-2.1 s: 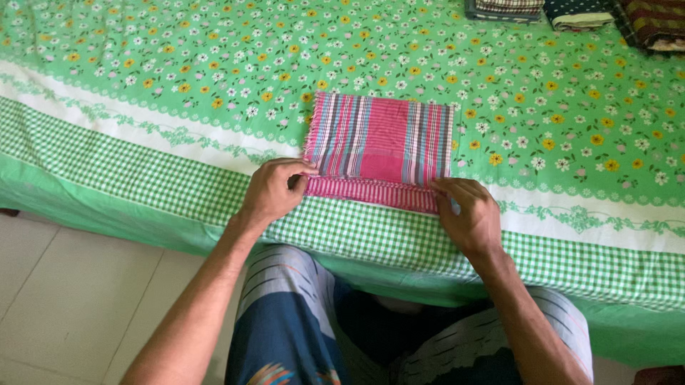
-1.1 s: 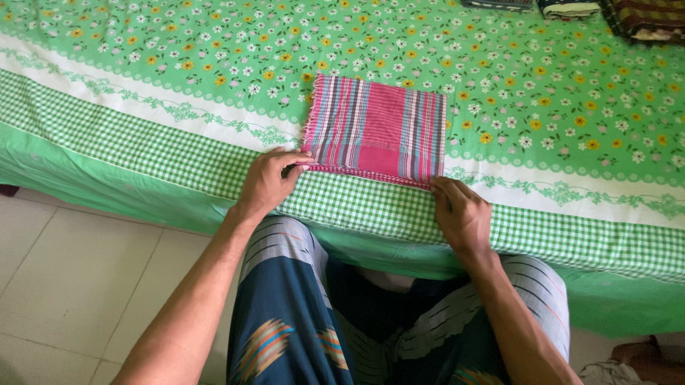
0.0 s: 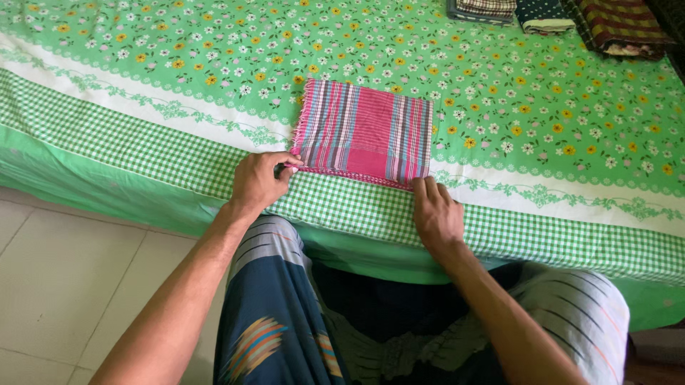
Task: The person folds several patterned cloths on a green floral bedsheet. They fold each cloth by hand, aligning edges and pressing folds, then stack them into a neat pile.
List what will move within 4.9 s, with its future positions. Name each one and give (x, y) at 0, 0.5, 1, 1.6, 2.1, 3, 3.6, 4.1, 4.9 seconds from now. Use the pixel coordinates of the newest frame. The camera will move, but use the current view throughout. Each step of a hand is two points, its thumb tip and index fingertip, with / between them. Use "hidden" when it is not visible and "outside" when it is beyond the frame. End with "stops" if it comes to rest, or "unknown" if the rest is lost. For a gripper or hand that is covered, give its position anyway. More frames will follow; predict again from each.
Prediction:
pink striped cloth: (365, 133) (371, 129) (368, 124) (366, 122) (407, 106) (416, 144) (421, 142) (415, 140) (413, 139)
left hand: (291, 170)/(300, 164) (298, 140)/(296, 139) (315, 89)/(312, 91) (320, 82)/(313, 82) (344, 61)/(335, 52) (367, 87)/(360, 82) (370, 87)/(361, 99) (364, 90)/(364, 91) (366, 93)/(370, 83)
right hand: (423, 194)/(419, 183) (408, 141)/(424, 146) (426, 102)/(434, 111) (422, 99)/(429, 102) (487, 86)/(486, 79) (481, 112)/(482, 120) (484, 106)/(488, 113) (476, 104)/(478, 109) (485, 102)/(484, 100)

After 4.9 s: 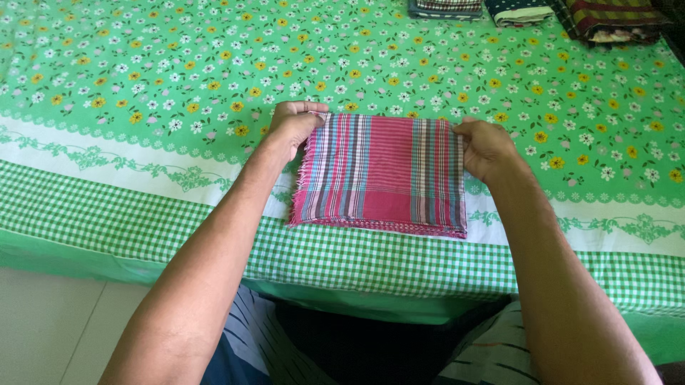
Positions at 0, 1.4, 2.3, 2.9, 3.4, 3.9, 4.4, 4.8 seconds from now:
pink striped cloth: (382, 173) (378, 178) (383, 183) (380, 207) (383, 216) stops
left hand: (321, 123)/(326, 111) (317, 119)/(308, 113) (315, 179)/(303, 165) (296, 229)/(290, 237) (302, 237)/(290, 243) (300, 240)/(291, 240) (302, 245)/(289, 229) (303, 248)/(289, 228)
right hand: (463, 125)/(462, 121) (448, 133)/(454, 125) (454, 172)/(479, 152) (450, 248)/(457, 254) (458, 260)/(465, 256) (458, 264)/(471, 253) (441, 277)/(463, 244) (452, 279)/(460, 266)

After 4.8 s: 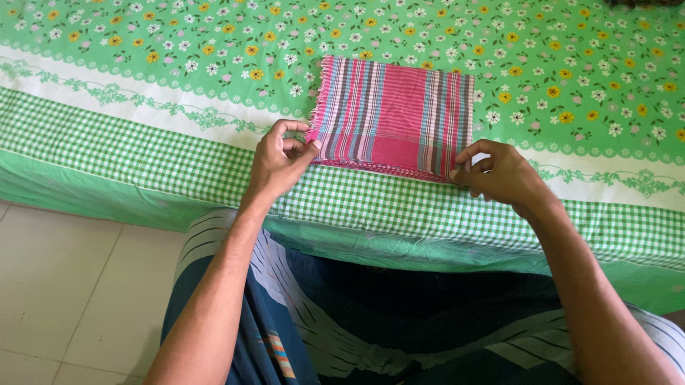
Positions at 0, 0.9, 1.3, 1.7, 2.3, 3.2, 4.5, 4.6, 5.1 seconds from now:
left hand: (319, 147)/(305, 130) (351, 171)/(352, 163) (351, 167)/(349, 162) (371, 173)/(368, 161) (386, 175)/(384, 158) (381, 168)/(390, 166) (372, 166)/(372, 161) (371, 164)/(372, 160) (366, 168)/(377, 165)
right hand: (454, 176)/(462, 167) (445, 185)/(447, 180) (450, 181)/(442, 177) (435, 184)/(437, 176) (442, 176)/(439, 169) (441, 174)/(435, 167) (436, 180)/(434, 179) (419, 180)/(416, 173) (408, 171)/(411, 169)

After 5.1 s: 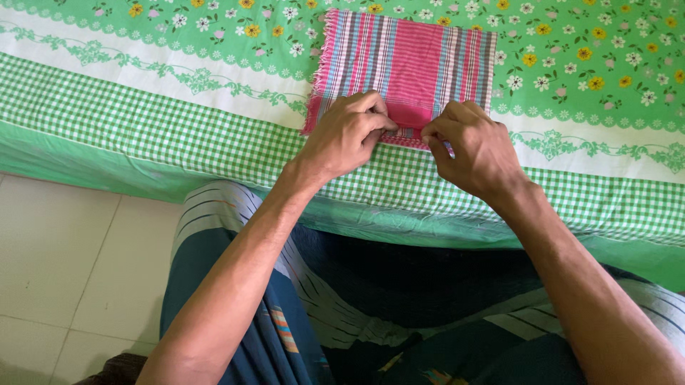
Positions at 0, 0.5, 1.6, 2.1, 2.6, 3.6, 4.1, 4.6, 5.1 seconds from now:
pink striped cloth: (404, 80) (401, 79) (401, 80) (398, 79) (386, 78) stops
left hand: (379, 131)/(392, 128) (390, 139)/(387, 134) (318, 130)/(314, 121) (308, 127)/(295, 113) (307, 131)/(296, 109) (291, 126)/(284, 92) (302, 138)/(290, 110) (301, 135)/(302, 130) (305, 142)/(305, 137)
right hand: (428, 136)/(432, 134) (429, 132)/(433, 133) (405, 131)/(400, 132) (325, 123)/(323, 114) (330, 80)/(328, 77) (321, 114)/(304, 97) (320, 116)/(310, 92) stops

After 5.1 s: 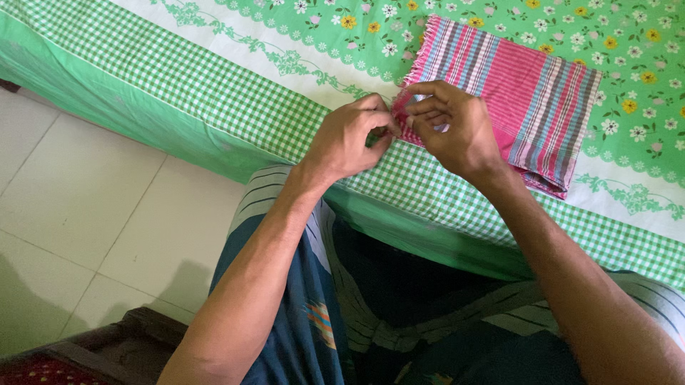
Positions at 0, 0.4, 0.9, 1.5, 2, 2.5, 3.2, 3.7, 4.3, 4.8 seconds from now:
pink striped cloth: (499, 103) (497, 102) (497, 101) (494, 102) (494, 101) (493, 102) (489, 103) (485, 105) (487, 106) (496, 106)
left hand: (392, 140)/(394, 136) (389, 130)/(393, 122) (373, 112)/(376, 101) (385, 132)/(388, 128) (390, 123)/(389, 114) (378, 136)/(377, 130) (377, 136)/(372, 130) (372, 136)/(372, 131) (373, 133)/(372, 125) (380, 119)/(387, 110)
right hand: (419, 118)/(413, 90) (412, 125)/(407, 86) (417, 111)/(416, 80) (417, 109)/(422, 78) (403, 129)/(406, 84) (411, 119)/(403, 85) (393, 131)/(382, 103) (403, 123)/(398, 91) (394, 132)/(394, 118) (395, 163)/(394, 108)

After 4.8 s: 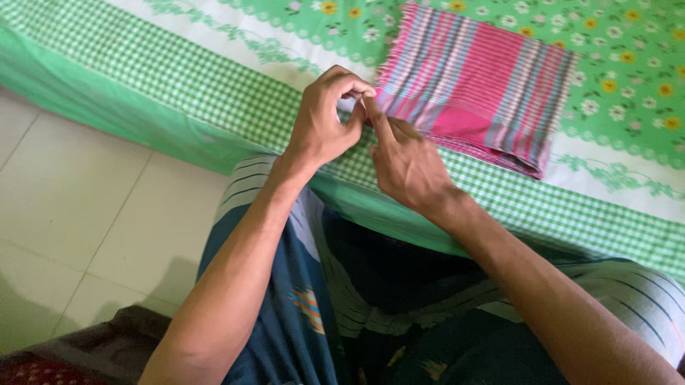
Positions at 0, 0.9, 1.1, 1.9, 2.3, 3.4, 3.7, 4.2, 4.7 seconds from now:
pink striped cloth: (475, 87) (492, 93) (492, 91) (494, 90) (494, 89) (500, 88) stops
left hand: (361, 106)/(367, 97) (388, 129)/(392, 120) (388, 129)/(390, 121) (387, 138)/(388, 127) (390, 130)/(390, 123) (453, 87)/(468, 66) (462, 109)/(467, 67) (473, 79)/(485, 55) (467, 84)/(464, 39)
right hand: (379, 151)/(374, 94) (546, 173)/(546, 159) (537, 173)/(542, 164) (537, 192)/(539, 170) (538, 187)/(536, 181) (475, 108)/(499, 73) (485, 125)/(537, 93) (482, 79)/(496, 48) (492, 91)/(539, 60)

